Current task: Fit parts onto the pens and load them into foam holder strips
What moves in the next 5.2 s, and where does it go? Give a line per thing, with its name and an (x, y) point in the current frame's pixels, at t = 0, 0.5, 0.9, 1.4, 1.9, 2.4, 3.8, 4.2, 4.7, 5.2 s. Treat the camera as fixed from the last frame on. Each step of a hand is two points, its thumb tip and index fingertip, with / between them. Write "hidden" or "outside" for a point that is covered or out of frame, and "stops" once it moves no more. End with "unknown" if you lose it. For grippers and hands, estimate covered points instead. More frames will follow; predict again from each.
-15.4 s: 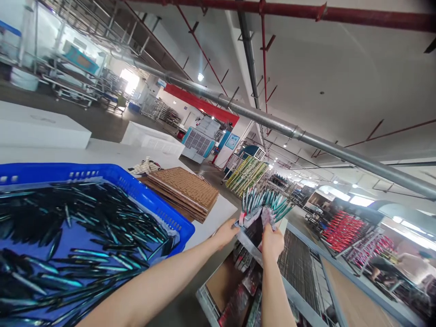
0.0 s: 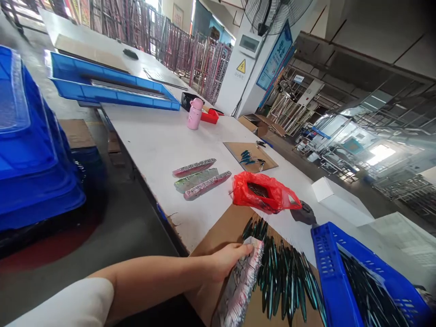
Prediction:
silver-pink foam holder strip: (240, 284) (237, 288) (239, 283) (241, 275) (240, 276) (240, 278) (242, 282) (239, 286) (240, 283) (239, 278)
teal metallic pen: hidden hidden hidden (279, 256) (277, 256) (277, 257) (283, 254) (281, 247) stops
left hand: (252, 246)/(253, 256) (251, 238)/(255, 244) (254, 239)/(257, 245) (251, 239)/(257, 242) (252, 239)/(258, 241) (252, 241)/(256, 241) (253, 238)/(256, 242) (253, 235)/(255, 244) (250, 233)/(254, 240) (250, 234)/(254, 240)

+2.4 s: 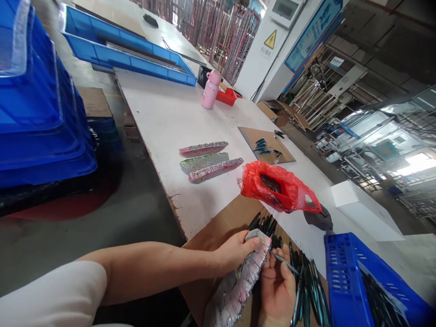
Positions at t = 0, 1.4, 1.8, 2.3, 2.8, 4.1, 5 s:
silver-pink foam holder strip: (240, 280) (242, 285) (238, 289) (239, 285) stops
teal metallic pen: (285, 263) (295, 264) (294, 256) (292, 252) (292, 255) (293, 262) (293, 263)
left hand: (260, 241)/(263, 241) (262, 239)/(264, 242) (261, 235)/(262, 245) (259, 232)/(261, 239) (259, 233)/(261, 240) (259, 237)/(260, 240) (259, 238)/(259, 242)
right hand: (283, 261)/(285, 249) (280, 252)/(285, 244) (298, 281)/(301, 269) unknown

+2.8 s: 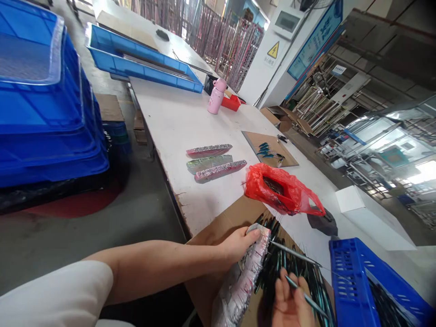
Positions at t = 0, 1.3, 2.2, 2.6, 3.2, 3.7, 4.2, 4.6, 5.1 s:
teal metallic pen: (295, 253) (296, 260) (296, 261) (296, 262) (295, 263) (296, 263) (296, 265) (295, 264) (294, 258)
teal metallic pen: hidden (287, 276) (288, 279) (289, 280) (296, 285) (301, 287) (290, 279) (296, 283) (296, 277)
left hand: (261, 231)/(263, 239) (262, 235)/(263, 240) (262, 236)/(261, 241) (263, 237)/(261, 241) (262, 240)/(261, 242) (262, 240)/(261, 242) (262, 242)/(261, 241) (262, 241)/(261, 241) (262, 237)/(260, 239)

